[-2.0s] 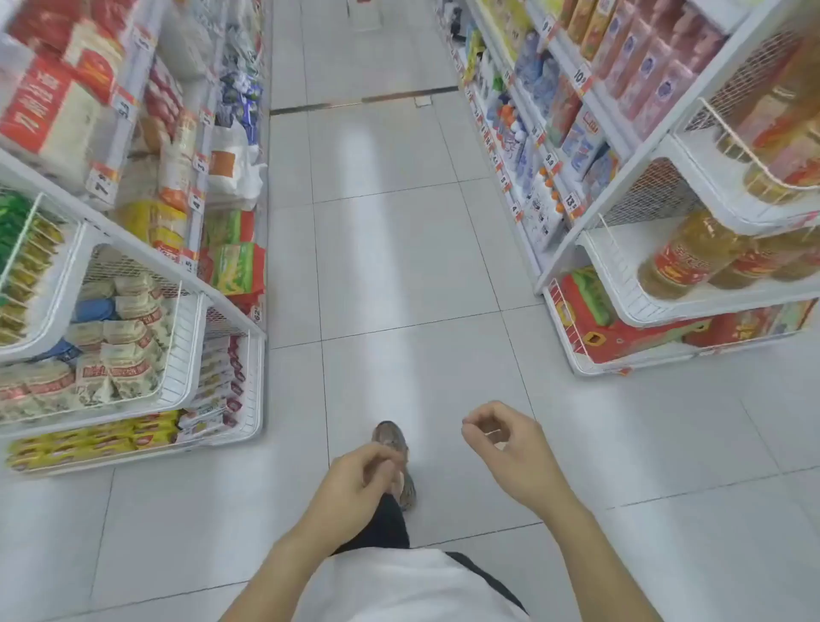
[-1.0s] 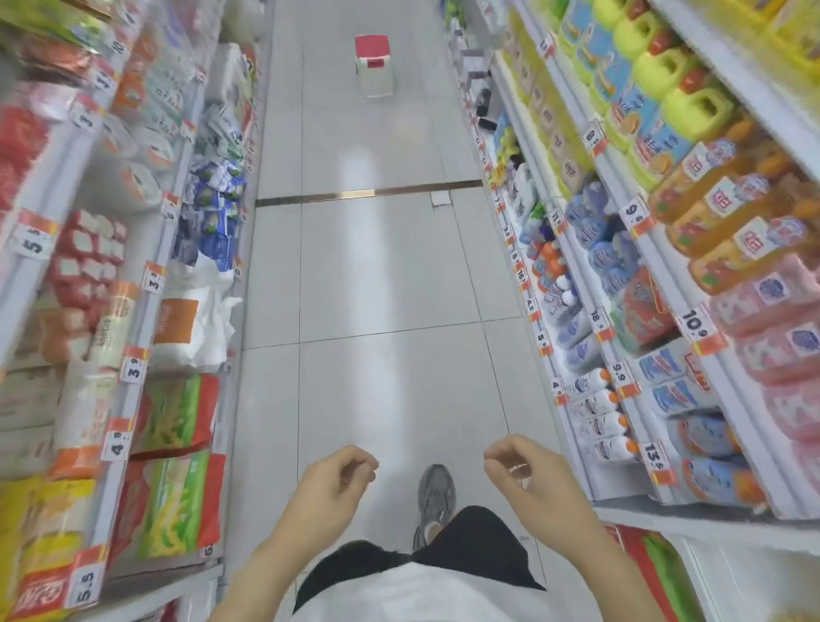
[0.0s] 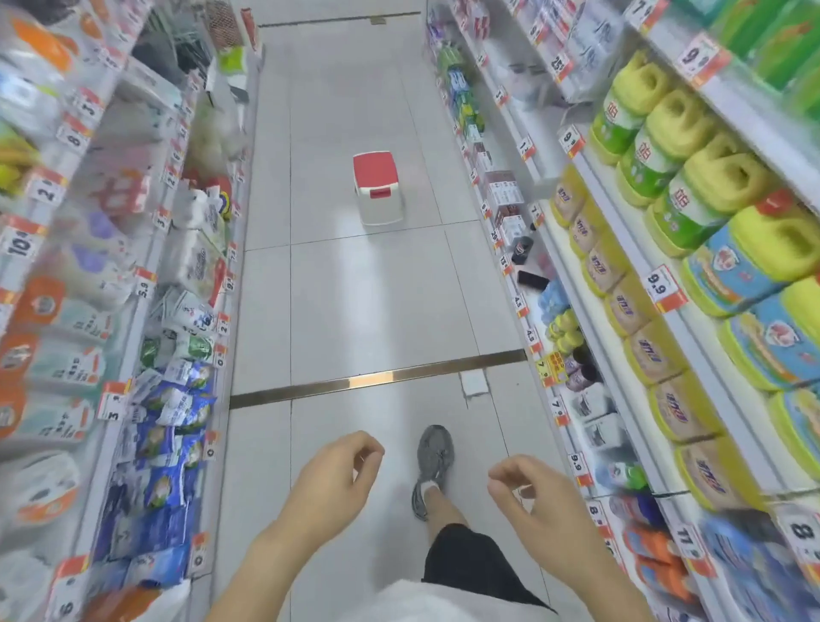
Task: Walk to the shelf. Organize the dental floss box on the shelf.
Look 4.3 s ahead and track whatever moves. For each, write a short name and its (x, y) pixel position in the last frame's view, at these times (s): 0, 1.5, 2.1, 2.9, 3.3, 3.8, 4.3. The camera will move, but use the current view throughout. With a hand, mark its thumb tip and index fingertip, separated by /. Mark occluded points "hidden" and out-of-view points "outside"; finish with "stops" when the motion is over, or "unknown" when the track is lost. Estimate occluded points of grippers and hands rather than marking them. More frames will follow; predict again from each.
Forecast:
red and blue floss box: hidden hidden hidden (526, 58) (529, 61) (526, 65) (536, 92)
left hand: (374, 456)/(383, 463) outside outside (501, 68)/(514, 55) (505, 68)/(518, 55) (514, 57)/(520, 58) (515, 57)/(522, 54)
right hand: (492, 488)/(486, 488) outside outside (504, 72)/(516, 68) (517, 63)/(537, 60) (519, 63)/(529, 62) (534, 81)/(535, 85)

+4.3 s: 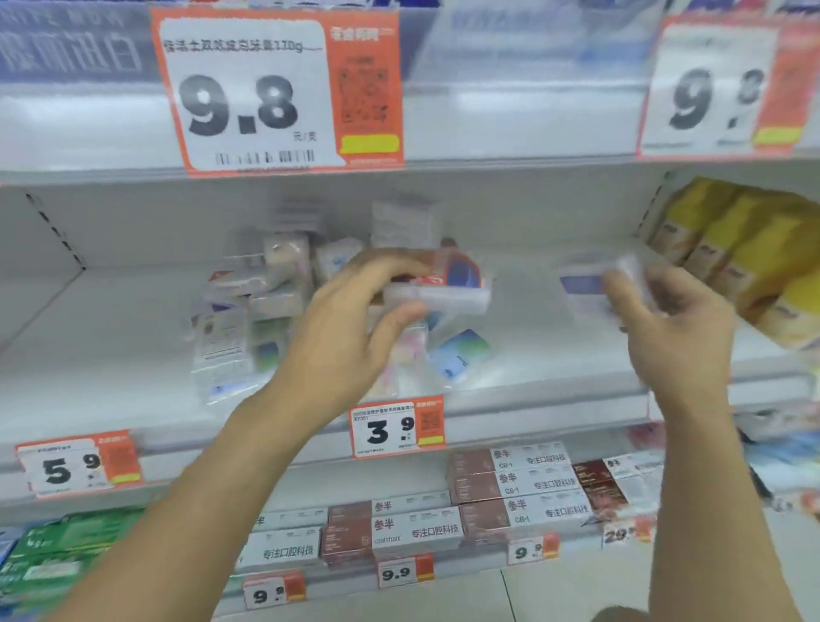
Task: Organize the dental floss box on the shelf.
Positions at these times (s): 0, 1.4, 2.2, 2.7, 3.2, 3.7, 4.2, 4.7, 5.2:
red and blue floss box: (442, 282) (643, 341) stops
red and blue floss box: (600, 289) (701, 334) stops
red and blue floss box: hidden hidden hidden hidden (448, 269) (457, 266) (457, 270) (409, 289) (438, 278)
red and blue floss box: hidden hidden hidden hidden hidden hidden hidden (446, 258) (505, 242)
blue-green floss box: hidden hidden (338, 302) (318, 283) (324, 333) hidden hidden hidden hidden
pink-yellow floss box: hidden hidden (445, 285) (434, 276) (376, 309) (393, 310) hidden hidden hidden
left hand: (418, 299)/(422, 272) (434, 372)/(437, 344) (347, 338)/(335, 280) (289, 247)/(293, 294) (311, 318)/(319, 283) (381, 315)/(384, 280) (440, 274)/(415, 256) (399, 278)/(396, 282) (424, 264)/(428, 244)
right hand: (609, 270)/(615, 276) (472, 335)/(478, 289) (446, 288)/(464, 261) (455, 276)/(449, 248) (404, 354)/(378, 307) (439, 293)/(466, 247) (452, 303)/(455, 229) (424, 245)/(456, 254) (508, 254)/(507, 213)

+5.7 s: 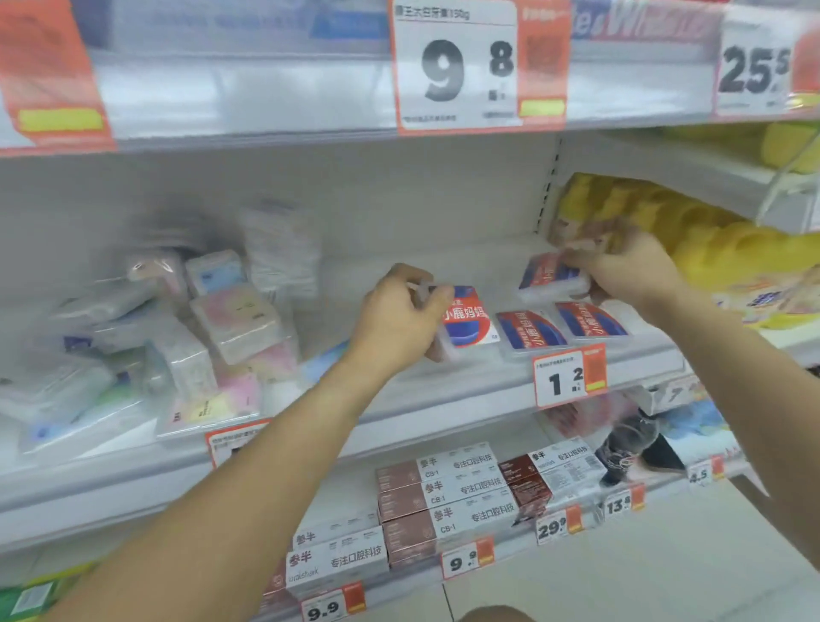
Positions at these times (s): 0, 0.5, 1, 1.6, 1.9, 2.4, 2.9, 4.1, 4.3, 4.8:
red and blue floss box: (461, 318) (530, 306) hidden hidden hidden hidden hidden hidden hidden hidden
red and blue floss box: (553, 273) (589, 298) (531, 284) stops
red and blue floss box: hidden hidden hidden hidden hidden hidden (42, 340) outside (44, 310) (82, 316)
blue-green floss box: (182, 359) (182, 359) (182, 359) (195, 339) (205, 341) (182, 344) hidden hidden hidden hidden
blue-green floss box: (51, 385) (51, 385) (51, 385) (33, 349) outside (86, 380) (124, 397) stops
left hand: (453, 285)/(436, 287) (523, 324)/(489, 301) (320, 315)/(318, 309) (28, 359)/(23, 339) outside (71, 347)/(35, 392) outside outside outside (13, 358)/outside
right hand: (559, 256)/(581, 241) (567, 328)/(611, 298) (363, 289)/(371, 255) (192, 336)/(194, 298) (205, 311)/(214, 295) (169, 367)/(173, 314) (9, 385)/(26, 311) (21, 313)/(38, 296) (59, 321)/(75, 303) (85, 332)/(106, 310)

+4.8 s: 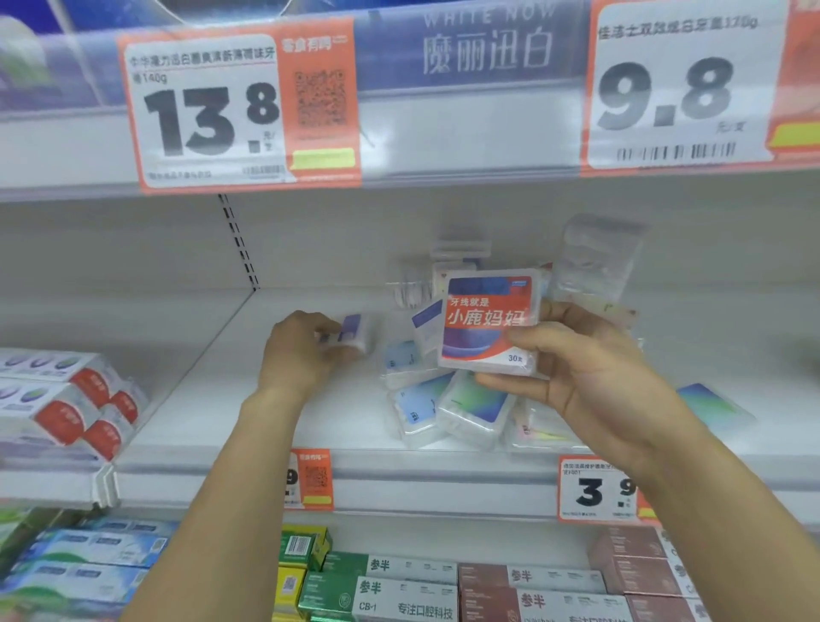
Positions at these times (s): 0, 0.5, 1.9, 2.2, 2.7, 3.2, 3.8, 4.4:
red and blue floss box: (489, 321) (487, 331) outside hidden hidden hidden hidden hidden
red and blue floss box: (348, 332) (366, 330) hidden hidden hidden hidden hidden hidden
stack of clear floss boxes: (600, 253) (600, 253) (600, 253) (600, 253) (610, 236) (499, 285) (478, 276) (257, 344)
stack of clear labelled floss boxes: hidden hidden hidden hidden (613, 299) (613, 299) (641, 251) (347, 363)
left hand: (360, 343)/(341, 330) (334, 282)/(349, 351) outside/(785, 336) (646, 373)/(638, 316) (576, 310)/(555, 285) (505, 294)/(470, 236) (482, 276)/(442, 233) (239, 331)/(225, 300)
right hand: (506, 337)/(498, 317) (516, 320)/(501, 312) outside (797, 312)/(791, 281) (612, 248)/(660, 194) (625, 266)/(620, 233) (605, 260)/(657, 232) (340, 394)/(345, 321)

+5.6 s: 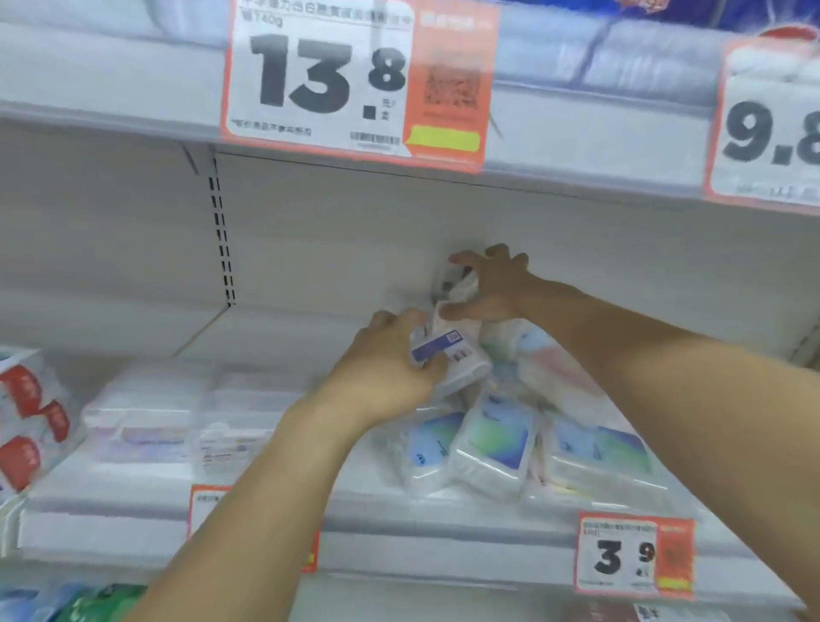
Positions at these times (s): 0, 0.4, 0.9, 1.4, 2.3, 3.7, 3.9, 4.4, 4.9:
red and blue floss box: (448, 354) (462, 340) (467, 321) (569, 332) (652, 315) hidden hidden hidden hidden
red and blue floss box: (457, 280) (492, 285) (578, 307) (683, 347) (736, 357) hidden hidden hidden hidden
red and blue floss box: hidden hidden (614, 336) (701, 397) (785, 400) hidden outside stops
red and blue floss box: hidden hidden hidden hidden hidden (650, 347) (634, 353) (635, 342) (740, 398)
left hand: (442, 350)/(432, 314) (465, 358)/(458, 333) (483, 328)/(483, 328) (569, 321)/(575, 320) (731, 338)/(672, 304) (741, 394)/(712, 396) (655, 407)/(609, 369) (651, 354)/(609, 369) (748, 406)/(738, 351)
right hand: (444, 311)/(452, 257) (483, 302)/(492, 273) (608, 358)/(616, 302) (725, 410)/(751, 359) outside outside (635, 374)/(635, 332) (637, 354)/(636, 321) (798, 456)/(811, 377)

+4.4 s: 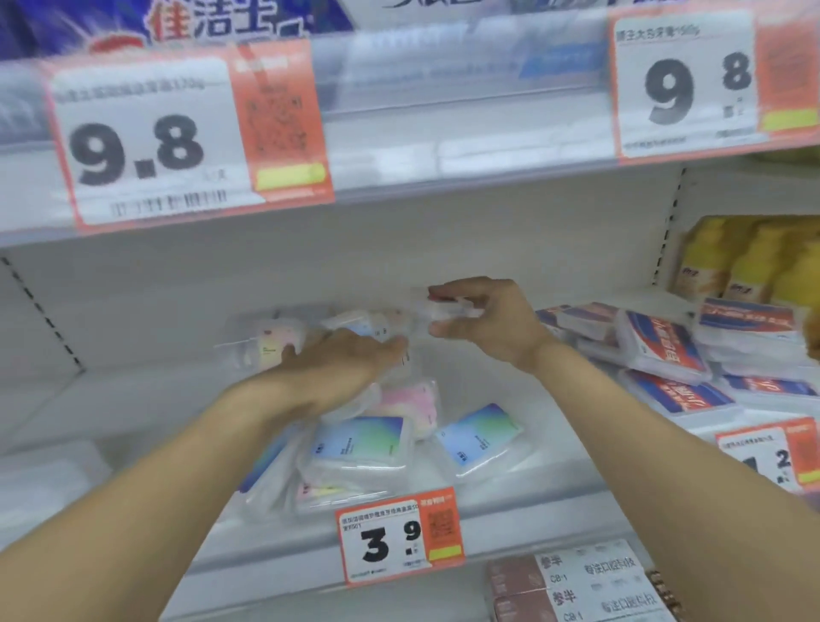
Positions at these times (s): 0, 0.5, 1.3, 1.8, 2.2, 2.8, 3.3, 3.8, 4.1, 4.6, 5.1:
red and blue floss box: (448, 313) (518, 350) (672, 296) (672, 296) (672, 296) (672, 296) hidden hidden hidden hidden hidden
pink-yellow floss box: hidden hidden (335, 413) (242, 384) (251, 400) (283, 385) (298, 384) (284, 393) (275, 393) (267, 419) (267, 419)
small clear floss box: hidden hidden hidden hidden (231, 347) (231, 347) (231, 347) (273, 344) (299, 335) (44, 393) outside
left hand: (403, 333)/(399, 352) (472, 366)/(466, 312) (376, 431)/(374, 392) (249, 406)/(236, 372) (248, 418)/(245, 386) (293, 397)/(290, 367) (297, 401)/(298, 349) (279, 405)/(286, 346) (267, 405)/(283, 354) (97, 384)/(83, 335) outside
right hand: (432, 329)/(432, 295) (520, 404)/(517, 325) (413, 458)/(414, 375) (345, 442)/(364, 399) (344, 377)/(365, 313) (381, 325)/(410, 289) (334, 292)/(345, 289) (307, 348)/(284, 318) (311, 344)/(312, 308) (139, 444)/(73, 326) outside/(9, 379)

